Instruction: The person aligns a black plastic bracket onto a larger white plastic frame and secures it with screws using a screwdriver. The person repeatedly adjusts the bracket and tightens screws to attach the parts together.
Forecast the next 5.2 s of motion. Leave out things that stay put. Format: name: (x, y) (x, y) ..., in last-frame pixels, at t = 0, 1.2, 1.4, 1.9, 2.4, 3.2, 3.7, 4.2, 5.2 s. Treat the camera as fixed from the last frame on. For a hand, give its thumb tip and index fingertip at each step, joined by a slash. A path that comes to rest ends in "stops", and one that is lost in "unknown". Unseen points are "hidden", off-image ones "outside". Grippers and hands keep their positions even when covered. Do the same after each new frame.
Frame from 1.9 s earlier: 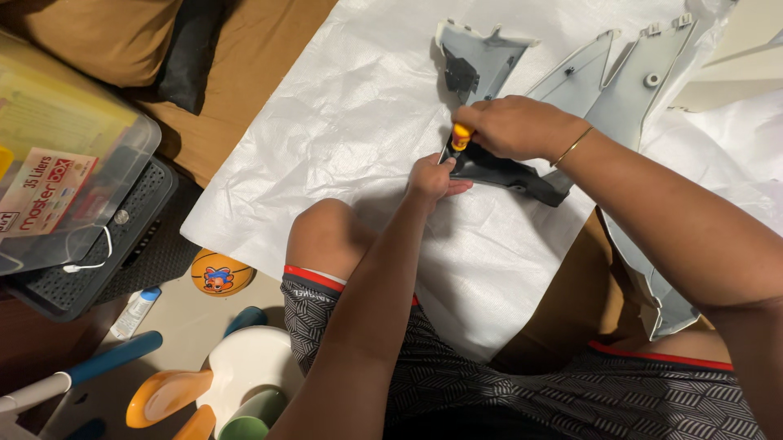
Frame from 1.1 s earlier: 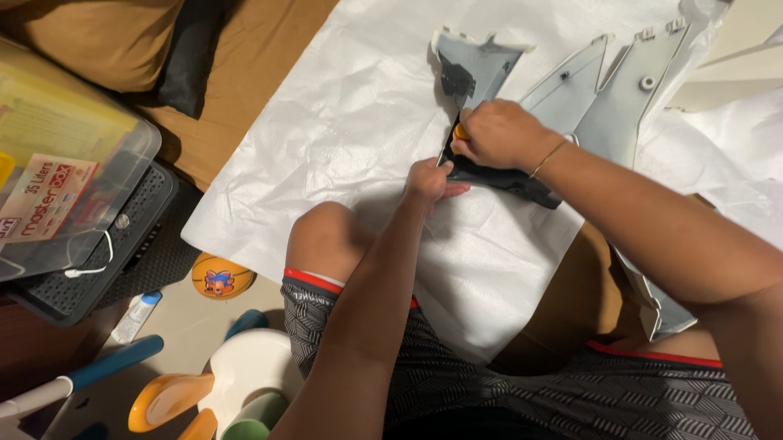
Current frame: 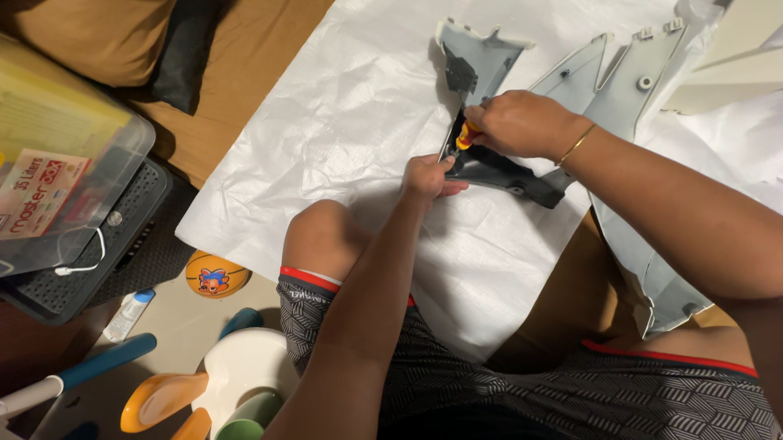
left hand: (451, 158)/(448, 163) (454, 156)/(455, 163) (454, 158)/(453, 163) (454, 158)/(452, 162) (452, 155)/(445, 162) (452, 157)/(450, 158) (453, 151)/(453, 159) (453, 151)/(450, 153) (457, 149)/(454, 146)
right hand: (473, 145)/(480, 127) (475, 148)/(479, 132) (470, 143)/(480, 131) (462, 147)/(468, 127) (476, 144)/(477, 128) (469, 133)/(494, 134) (473, 143)/(473, 124) (485, 135)/(479, 114) (477, 134)/(475, 115)

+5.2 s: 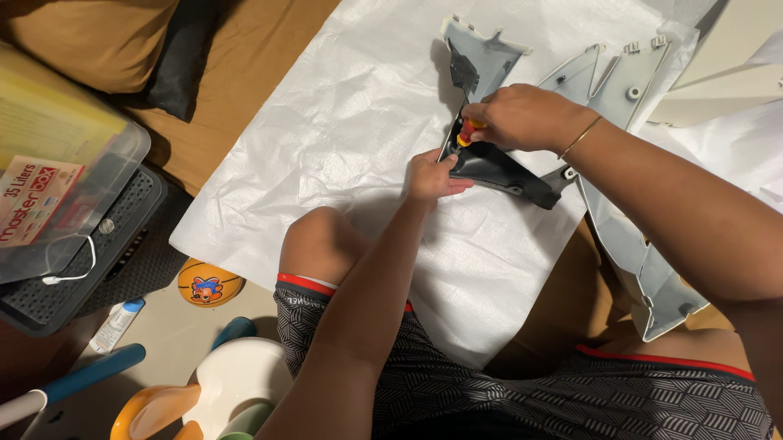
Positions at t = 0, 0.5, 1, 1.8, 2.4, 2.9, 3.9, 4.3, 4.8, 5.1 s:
stubby yellow and red screwdriver: (467, 132) (468, 131) (467, 134) (472, 141) (477, 134) (474, 133) (540, 157) (480, 246) stops
black plastic bracket: (485, 161) (485, 161) (487, 170) (490, 171) (494, 167) (493, 167) (492, 139) (509, 137) (539, 112) (626, 82)
large white plastic frame: (606, 115) (606, 114) (604, 131) (606, 135) (612, 126) (611, 127) (610, 123) (623, 138) (649, 166) (706, 117)
left hand: (455, 154)/(452, 152) (458, 154)/(453, 152) (459, 158)/(460, 157) (459, 157)/(453, 154) (464, 156)/(463, 155) (464, 157)/(465, 155) (459, 134)/(457, 139) (470, 128)/(471, 139) (491, 118)/(503, 128) (584, 140)/(606, 62)
right hand: (475, 140)/(473, 121) (473, 140)/(475, 124) (469, 143)/(477, 124) (478, 144)/(498, 128) (492, 140)/(486, 117) (489, 140)/(495, 123) (559, 167)/(571, 151) (506, 257)/(510, 237) (550, 174)/(585, 112) (635, 164)/(677, 85)

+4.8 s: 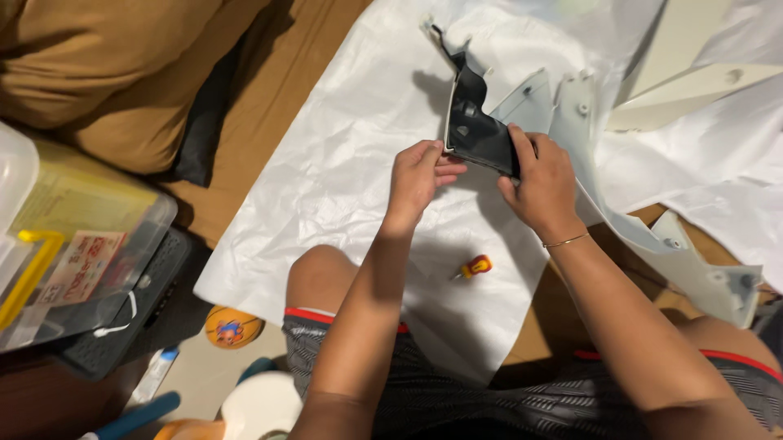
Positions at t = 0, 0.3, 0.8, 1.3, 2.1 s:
black plastic bracket: (477, 131) (528, 96) outside (776, 3) (625, 23)
large white plastic frame: (577, 159) (598, 112) outside outside (667, 184)
left hand: (439, 142)/(454, 148) (501, 145)/(493, 86) (743, 26)/outside outside (551, 47)/outside
right hand: (501, 180)/(510, 124) (557, 159)/(565, 92) outside/(764, 18) (766, 43)/(689, 32) (628, 38)/(594, 47)

